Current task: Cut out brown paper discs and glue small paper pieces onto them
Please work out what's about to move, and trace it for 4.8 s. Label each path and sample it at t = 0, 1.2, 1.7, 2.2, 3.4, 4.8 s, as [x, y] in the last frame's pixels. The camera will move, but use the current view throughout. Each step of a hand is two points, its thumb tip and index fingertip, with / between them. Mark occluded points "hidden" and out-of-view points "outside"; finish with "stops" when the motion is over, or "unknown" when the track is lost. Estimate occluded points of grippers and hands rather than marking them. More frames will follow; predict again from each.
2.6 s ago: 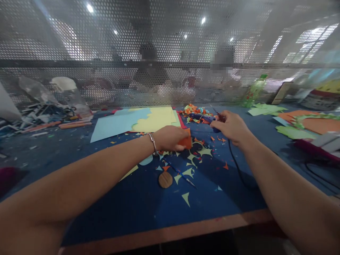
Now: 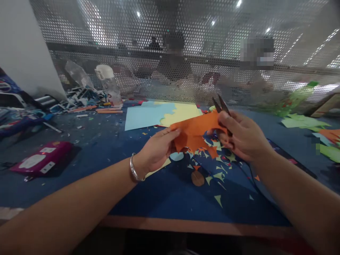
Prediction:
orange paper sheet: [195, 132] [174, 120] [183, 123] [186, 130] [176, 120] [195, 130]
small dark thread snips: [223, 111] [201, 154] [200, 172] [215, 133] [220, 134] [214, 130]
brown wood-grain disc: [198, 178] [198, 178] [198, 178] [198, 178] [198, 178] [200, 147]
left hand: [182, 131]/[188, 131] [173, 127]/[177, 125] [178, 132]/[183, 129] [186, 136]/[187, 133] [182, 133]/[181, 131] [197, 144]/[203, 145]
right hand: [214, 115]/[219, 124] [195, 164]/[198, 159] [203, 187]/[201, 177] [203, 139]/[212, 142] [212, 139]/[219, 138] [201, 144]/[214, 144]

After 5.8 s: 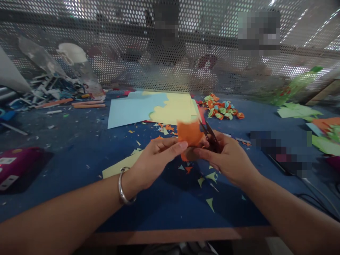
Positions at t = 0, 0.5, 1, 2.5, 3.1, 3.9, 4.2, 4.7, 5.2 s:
orange paper sheet: [189, 135] [167, 137] [162, 137] [160, 138] [160, 138] [158, 135] [158, 135] [164, 137] [163, 142]
small dark thread snips: [210, 135] [213, 139] [207, 145] [202, 145] [204, 145] [202, 137] [201, 139] [204, 138] [205, 138]
brown wood-grain disc: [191, 154] [188, 149] [185, 145] [184, 147] [184, 145] [181, 140] [182, 139] [188, 145] [189, 148]
left hand: [190, 144]/[194, 151] [186, 147]/[185, 150] [185, 145]/[184, 144] [181, 143]/[185, 142] [185, 146]/[186, 142] [181, 139]/[184, 140] [182, 139]/[184, 139] [188, 145]/[188, 145] [189, 147]/[196, 147]
right hand: [193, 149]/[207, 147] [196, 147]/[202, 143] [194, 150]/[204, 148] [187, 155]/[196, 148] [191, 152]/[198, 147] [205, 136]/[206, 149] [203, 138]/[206, 151] [193, 144]/[199, 146] [194, 146]/[196, 147]

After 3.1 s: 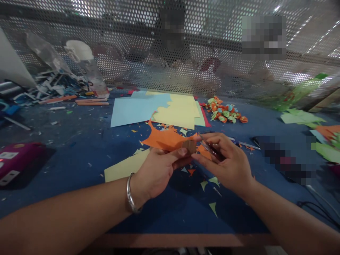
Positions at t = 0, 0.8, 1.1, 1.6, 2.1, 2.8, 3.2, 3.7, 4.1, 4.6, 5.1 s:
orange paper sheet: [165, 139] [163, 136] [163, 135] [169, 138] [168, 143] [166, 145] [165, 145] [158, 144] [162, 146] stops
small dark thread snips: [209, 148] [208, 139] [206, 141] [209, 141] [210, 140] [211, 140] [209, 139] [203, 141] stops
left hand: [190, 148]/[191, 144] [187, 141]/[189, 142] [188, 141]/[189, 141] [194, 147]/[194, 147] [195, 149]/[202, 150] [192, 142]/[203, 148] [194, 149]/[194, 147] [188, 142]/[188, 141] [190, 144]/[192, 145] stops
right hand: [195, 154]/[203, 149] [211, 139]/[210, 152] [209, 140]/[211, 154] [199, 146]/[204, 148] [199, 148]/[200, 150] [200, 148]/[202, 152] [204, 144]/[202, 152] [203, 143]/[200, 157] [201, 145]/[205, 160] [203, 146]/[205, 162] [203, 145]/[207, 162]

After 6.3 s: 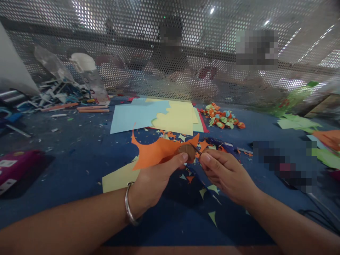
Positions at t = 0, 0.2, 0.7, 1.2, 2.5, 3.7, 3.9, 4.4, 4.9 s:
orange paper sheet: [157, 152] [154, 149] [156, 142] [163, 136] [178, 131] [190, 140] [191, 140] [195, 138] [184, 132]
brown wood-grain disc: [186, 153] [185, 154] [183, 154] [181, 155] [181, 156] [185, 162] [187, 163] [188, 159] [180, 150]
left hand: [185, 153]/[185, 152] [185, 152]/[183, 148] [186, 156]/[183, 158] [183, 159]/[180, 161] [184, 162]/[189, 159] [186, 168]/[190, 171] [194, 169]/[197, 172] [196, 162]/[195, 164] [186, 150]/[184, 154]
right hand: [200, 153]/[212, 170] [200, 154]/[210, 172] [200, 156]/[211, 172] [199, 157]/[211, 172] [198, 159]/[212, 173] [192, 166]/[197, 166] [193, 165]/[199, 168] [193, 162]/[199, 164] [203, 154]/[199, 164]

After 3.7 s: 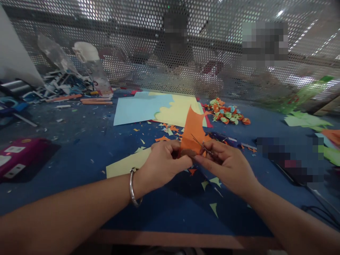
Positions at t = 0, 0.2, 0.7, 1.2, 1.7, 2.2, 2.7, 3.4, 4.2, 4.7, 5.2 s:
orange paper sheet: [193, 132] [195, 132] [199, 129] [188, 123] [184, 112] [182, 113] [184, 115] [201, 124] [207, 127] [208, 130] [214, 131]
small dark thread snips: [205, 147] [206, 147] [209, 146] [201, 147] [199, 147] [197, 145] [198, 144] [200, 147] stops
brown wood-grain disc: [188, 154] [190, 154] [191, 150] [183, 142] [181, 137] [180, 137] [183, 138] [191, 148] [191, 150] [188, 150] [188, 149]
left hand: [188, 159]/[193, 162] [197, 160]/[201, 163] [199, 154]/[198, 156] [190, 142]/[188, 145] [186, 137]/[185, 141] [186, 136]/[184, 139] [187, 138]/[185, 141] [198, 150]/[196, 153] [197, 151]/[192, 157] stops
right hand: [195, 157]/[200, 158] [196, 157]/[202, 160] [196, 153]/[203, 156] [207, 146]/[202, 156] [205, 145]/[203, 162] [204, 145]/[204, 164] [204, 145]/[204, 164] [205, 146]/[207, 166] [205, 149]/[213, 168] stops

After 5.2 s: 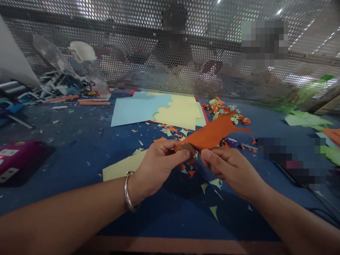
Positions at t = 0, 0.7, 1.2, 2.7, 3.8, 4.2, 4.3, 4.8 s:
orange paper sheet: [214, 132] [217, 139] [221, 141] [216, 135] [217, 139] [216, 138] [216, 138] [215, 140]
left hand: [194, 152]/[191, 156] [191, 154]/[189, 158] [191, 154]/[188, 161] [193, 151]/[192, 154] [194, 157]/[193, 159] [195, 158]/[192, 160] [195, 159]/[191, 161] [191, 160]/[183, 163]
right hand: [202, 151]/[210, 170] [203, 151]/[210, 170] [203, 149]/[209, 169] [204, 149]/[212, 169] [203, 154]/[217, 172] [202, 155]/[218, 173] stops

